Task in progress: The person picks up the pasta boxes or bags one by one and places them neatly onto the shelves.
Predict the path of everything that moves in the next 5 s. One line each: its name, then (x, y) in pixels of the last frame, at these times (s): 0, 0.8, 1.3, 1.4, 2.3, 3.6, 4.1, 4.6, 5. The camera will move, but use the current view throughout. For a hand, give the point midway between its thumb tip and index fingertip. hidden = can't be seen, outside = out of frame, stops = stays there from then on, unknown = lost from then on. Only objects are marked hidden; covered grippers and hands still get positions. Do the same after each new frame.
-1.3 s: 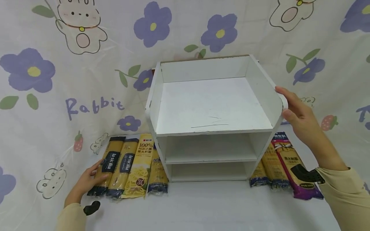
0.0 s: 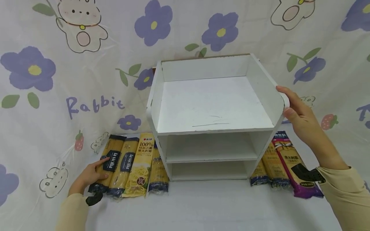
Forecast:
La Sicilia spaghetti bag with dark navy ends: (108, 164) (106, 160) (110, 150) (111, 147) (117, 126) (150, 114) (168, 125) (171, 131) (171, 131)
left hand: (119, 162) (116, 159) (119, 151) (120, 149) (125, 134) (153, 131) (172, 140) (174, 141) (170, 138)

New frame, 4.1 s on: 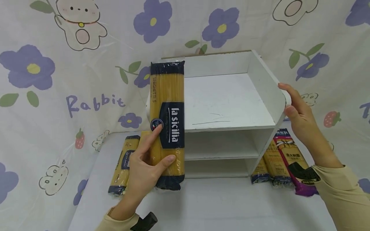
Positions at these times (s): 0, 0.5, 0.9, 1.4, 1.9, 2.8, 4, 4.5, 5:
La Sicilia spaghetti bag with dark navy ends: (168, 124) (171, 129) (171, 129) (173, 130) (172, 130) (172, 122) (174, 112) (173, 106) (173, 103)
left hand: (172, 138) (174, 140) (170, 136) (173, 152) (174, 149) (173, 140) (186, 153) (186, 143) (182, 136)

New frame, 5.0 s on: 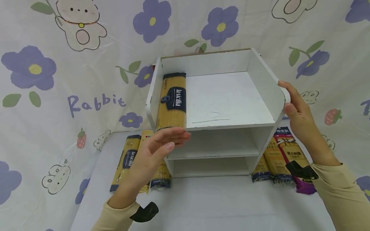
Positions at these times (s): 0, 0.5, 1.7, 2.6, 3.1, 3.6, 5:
La Sicilia spaghetti bag with blue ends: (125, 162) (125, 162) (127, 163) (127, 162) (127, 161) (120, 149) (152, 111)
left hand: (181, 135) (134, 133) (135, 156) (138, 156) (137, 154) (131, 144) (157, 115)

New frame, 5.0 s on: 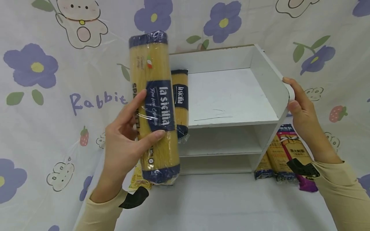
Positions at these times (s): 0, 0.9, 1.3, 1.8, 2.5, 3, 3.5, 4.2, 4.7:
La Sicilia spaghetti bag with blue ends: (154, 107) (226, 139) (220, 141) (221, 142) (222, 140) (220, 132) (221, 127) stops
left hand: (159, 113) (227, 142) (223, 142) (225, 142) (220, 137) (216, 137) (220, 138) (222, 145) (224, 147)

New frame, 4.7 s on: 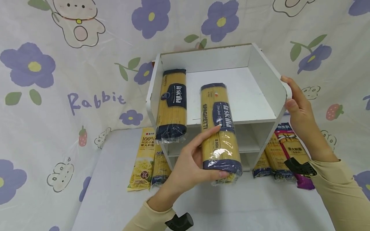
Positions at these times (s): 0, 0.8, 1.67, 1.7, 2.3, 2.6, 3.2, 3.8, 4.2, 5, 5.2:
La Sicilia spaghetti bag with blue ends: (219, 124) (218, 121) (215, 113) (215, 113) (215, 112) (215, 110) (211, 97) stops
left hand: (223, 146) (229, 152) (223, 139) (223, 139) (231, 153) (231, 150) (227, 130) (225, 157) (166, 184) (145, 163) (147, 166)

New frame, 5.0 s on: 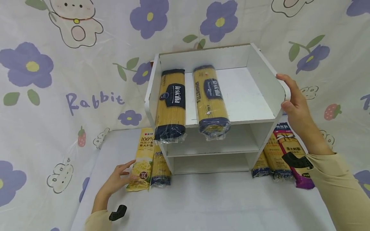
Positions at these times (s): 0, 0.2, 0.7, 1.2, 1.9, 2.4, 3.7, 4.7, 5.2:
yellow 100% durum wheat spaghetti bag: (143, 159) (143, 159) (143, 159) (141, 157) (140, 158) (132, 147) (117, 107) (174, 98) (218, 102)
left hand: (144, 164) (146, 166) (150, 165) (149, 161) (148, 162) (142, 155) (135, 138) (186, 131) (223, 138)

